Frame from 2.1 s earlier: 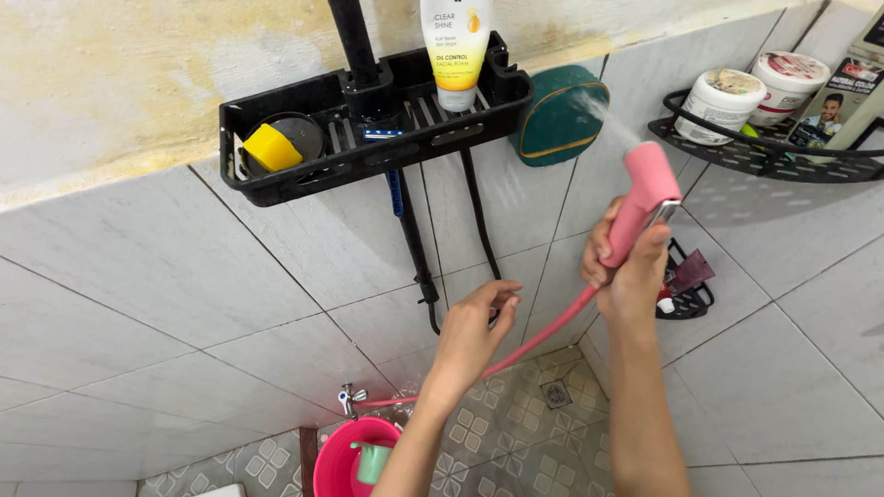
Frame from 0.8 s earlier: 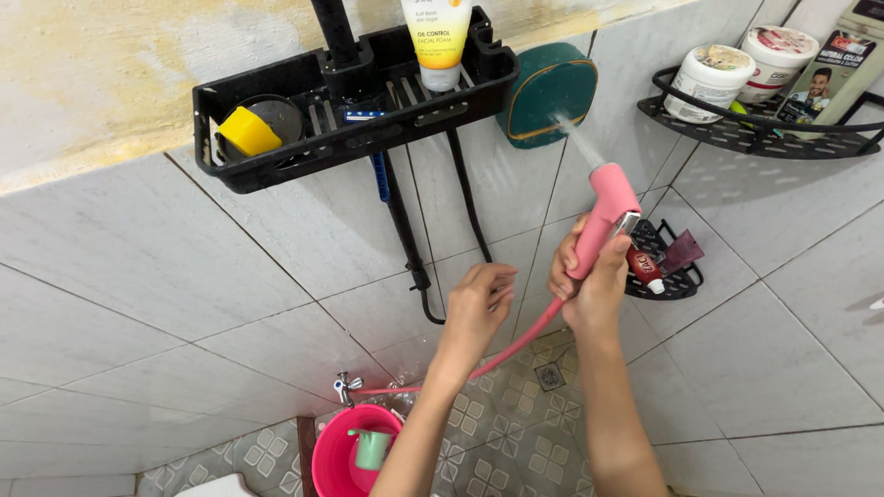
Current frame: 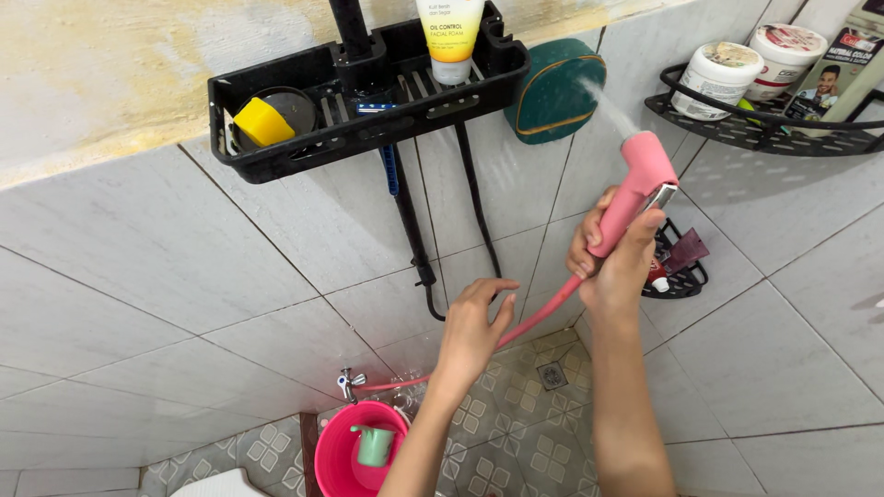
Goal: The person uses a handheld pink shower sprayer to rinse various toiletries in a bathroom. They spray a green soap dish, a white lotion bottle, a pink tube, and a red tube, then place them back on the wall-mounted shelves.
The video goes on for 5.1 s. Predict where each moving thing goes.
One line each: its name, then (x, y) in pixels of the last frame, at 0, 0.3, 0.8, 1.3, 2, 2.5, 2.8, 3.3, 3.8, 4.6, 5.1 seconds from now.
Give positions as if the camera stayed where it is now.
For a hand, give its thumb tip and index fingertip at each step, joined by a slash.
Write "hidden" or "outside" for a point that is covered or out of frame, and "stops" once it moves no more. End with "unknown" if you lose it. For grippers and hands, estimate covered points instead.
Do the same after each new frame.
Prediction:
pink handheld sprayer: (639, 185) (625, 188) (636, 187) (607, 194) (585, 184) (595, 227) (615, 219) (587, 239) (631, 215) (654, 203) (651, 198)
green lidded soap dish: (558, 92) (558, 92) (558, 92) (558, 92) (558, 92) (558, 92) (558, 92) (558, 92) (572, 85) stops
left hand: (511, 298)/(510, 284) (507, 302)/(507, 288) (502, 300)/(501, 285) (490, 295)/(491, 280) (476, 302)/(479, 288) (472, 314)/(476, 305) (467, 323)/(473, 313) (491, 291)/(491, 258) (564, 162)/(580, 116) (565, 115)/(592, 68) (572, 138)/(592, 113)
right hand: (666, 219)/(605, 208) (652, 226)/(593, 210) (664, 221)/(603, 211) (635, 224)/(579, 215) (616, 237)/(553, 212) (616, 263)/(569, 247) (635, 257)/(585, 237) (602, 283)/(559, 254) (648, 255)/(599, 232) (682, 238)/(620, 220) (679, 228)/(619, 217)

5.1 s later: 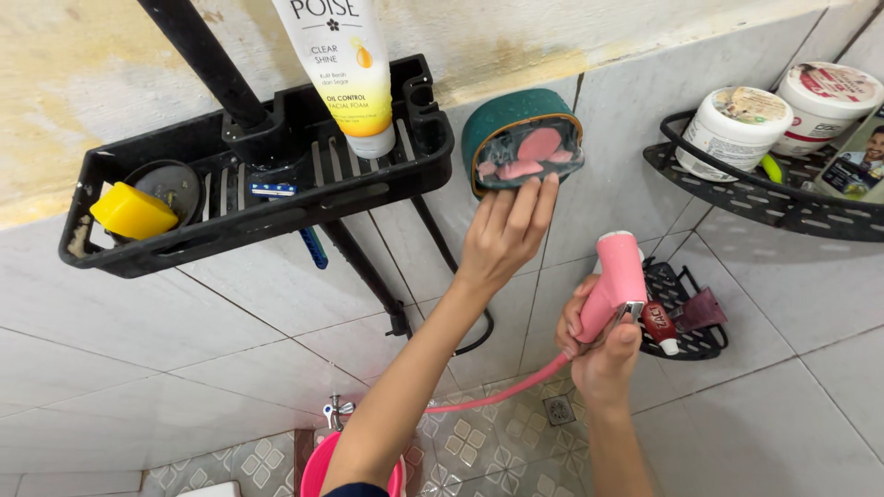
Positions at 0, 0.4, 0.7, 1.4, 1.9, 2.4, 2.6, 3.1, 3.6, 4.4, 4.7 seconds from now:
pink handheld sprayer: (616, 283) (615, 282) (617, 281) (619, 283) (622, 282) (626, 288) (626, 288) (623, 290) (619, 291) (599, 258) (546, 292)
left hand: (534, 196)/(550, 176) (533, 205)/(551, 189) (535, 208)/(554, 196) (532, 213)/(555, 203) (533, 203)/(556, 185) (532, 213)/(554, 198) (525, 211)/(555, 197) (522, 200)/(556, 186) (533, 194)/(558, 169) (522, 201)/(533, 159) (541, 211)/(524, 218)
right hand: (637, 337)/(584, 293) (637, 334)/(583, 293) (639, 330)/(587, 293) (641, 328)/(588, 295) (646, 333)/(590, 296) (650, 340)/(595, 301) (649, 339)/(594, 300) (646, 344)/(591, 303) (644, 345)/(587, 302) (623, 311)/(569, 276) (577, 332)/(531, 315)

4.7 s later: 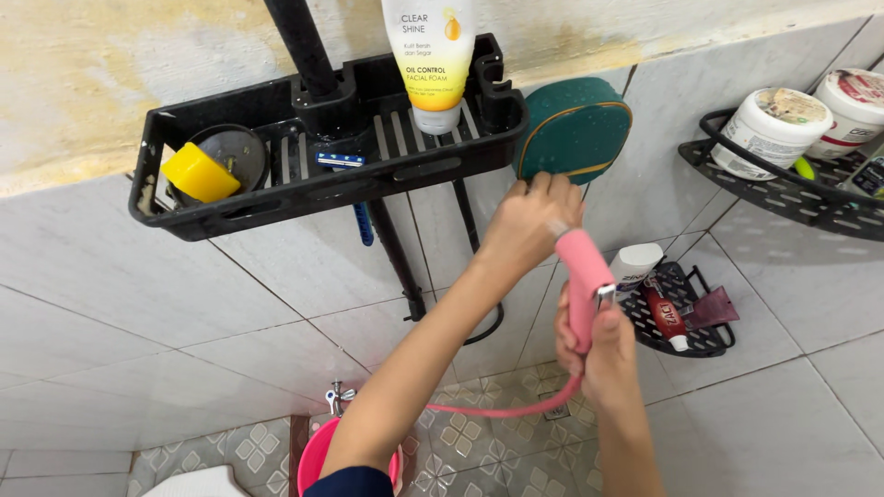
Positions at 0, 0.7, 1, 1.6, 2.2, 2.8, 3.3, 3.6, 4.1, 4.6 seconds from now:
pink handheld sprayer: (584, 280) (631, 268) (606, 280) (616, 246) (614, 283) (614, 304) (597, 301) (613, 286) (617, 254) (598, 260)
left hand: (574, 203)/(556, 209) (537, 219)/(538, 215) (529, 224)/(510, 240) (529, 247)/(541, 215) (544, 212)/(596, 167) (532, 198)/(582, 175) (509, 219)/(562, 190) (515, 216)/(564, 186) (555, 199)/(591, 147) (543, 174)/(595, 149)
right hand: (620, 318)/(564, 303) (656, 308)/(600, 286) (636, 323)/(577, 293) (650, 296)/(586, 263) (637, 327)/(586, 299) (644, 346)/(587, 318) (623, 343)/(568, 316) (638, 327)/(583, 302) (646, 302)/(584, 273) (628, 307)/(570, 278)

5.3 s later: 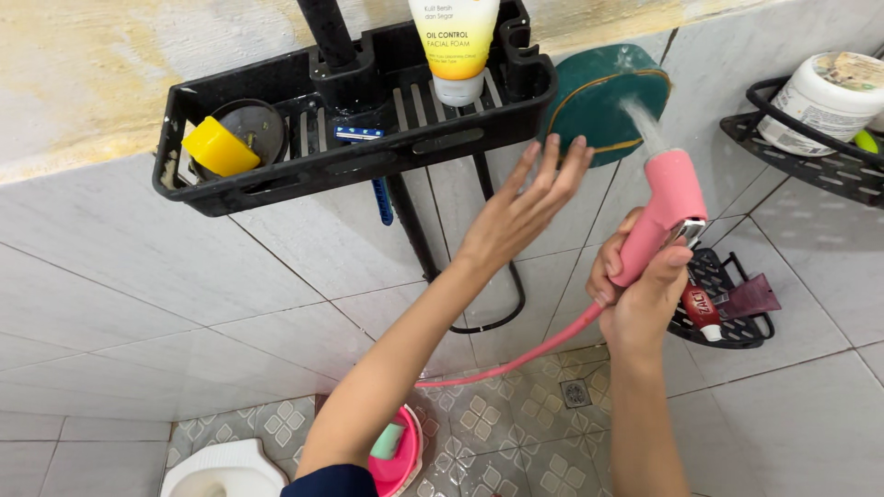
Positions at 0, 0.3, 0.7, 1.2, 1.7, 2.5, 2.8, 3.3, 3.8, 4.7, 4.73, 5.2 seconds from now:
pink handheld sprayer: (664, 210) (637, 232) (587, 259) (522, 264) (463, 292) (432, 307) (442, 297) (424, 336) (453, 352) (398, 342) (395, 339) (408, 353)
left hand: (547, 190)/(585, 148) (555, 182)/(592, 140) (538, 215)/(542, 182) (475, 262)/(468, 257) (428, 276)/(426, 269) (395, 279)/(407, 273) (409, 277)/(414, 264) (402, 249)/(426, 258) (432, 322)/(475, 333) (399, 374)/(415, 342) (399, 373)/(413, 342) (408, 393)/(418, 362)
right hand: (692, 260)/(626, 231) (661, 281)/(602, 249) (614, 305)/(565, 278) (542, 299)/(508, 281) (471, 330)/(462, 307) (425, 359)/(434, 317) (431, 367)/(441, 313) (424, 385)/(426, 356) (454, 396)/(453, 357) (476, 385)/(463, 351) (476, 372)/(466, 344) (425, 286)/(420, 273)

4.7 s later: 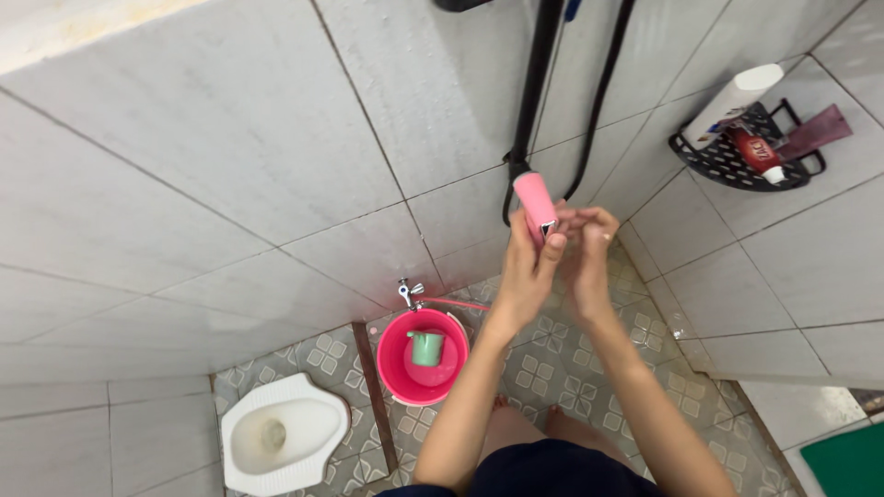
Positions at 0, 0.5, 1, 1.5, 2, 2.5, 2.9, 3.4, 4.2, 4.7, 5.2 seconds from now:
pink handheld sprayer: (536, 206) (539, 225) (527, 200) (520, 140) (529, 159) (552, 211) (551, 217) (622, 243) outside outside outside
left hand: (560, 233)/(548, 209) (556, 260)/(544, 235) (543, 233)/(526, 201) (543, 177)/(511, 138) (548, 189)/(524, 161) (571, 231)/(557, 230) (568, 233)/(558, 238) (629, 266)/(618, 258) outside outside outside
right hand: (609, 230)/(582, 212) (522, 164)/(511, 152) (526, 142)/(513, 132) (526, 198)/(500, 202) (550, 247)/(531, 229) (574, 284)/(546, 276) (585, 282)/(578, 258) (629, 292)/(631, 253) outside outside outside

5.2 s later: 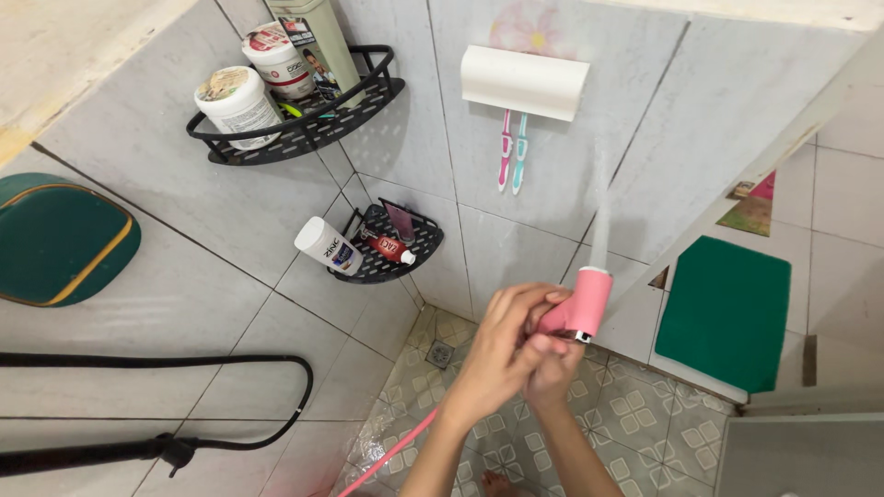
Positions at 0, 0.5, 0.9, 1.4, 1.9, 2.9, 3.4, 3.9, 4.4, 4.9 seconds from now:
pink handheld sprayer: (581, 305) (562, 301) (526, 304) (461, 307) (464, 306) (479, 322) (511, 323) (476, 328) (508, 322) (487, 316)
left hand: (555, 338)/(553, 291) (556, 350)/(540, 285) (519, 347)/(505, 289) (473, 346)/(452, 295) (476, 345)/(454, 293) (491, 364)/(467, 301) (513, 367)/(495, 308) (490, 367)/(466, 308) (514, 364)/(495, 307) (500, 355)/(474, 302)
right hand: (541, 340)/(551, 299) (532, 330)/(529, 322) (508, 330)/(518, 309) (453, 337)/(461, 305) (454, 335)/(463, 303) (472, 346)/(478, 312) (484, 349)/(503, 322) (467, 356)/(480, 318) (507, 337)/(509, 315) (479, 341)/(489, 311)

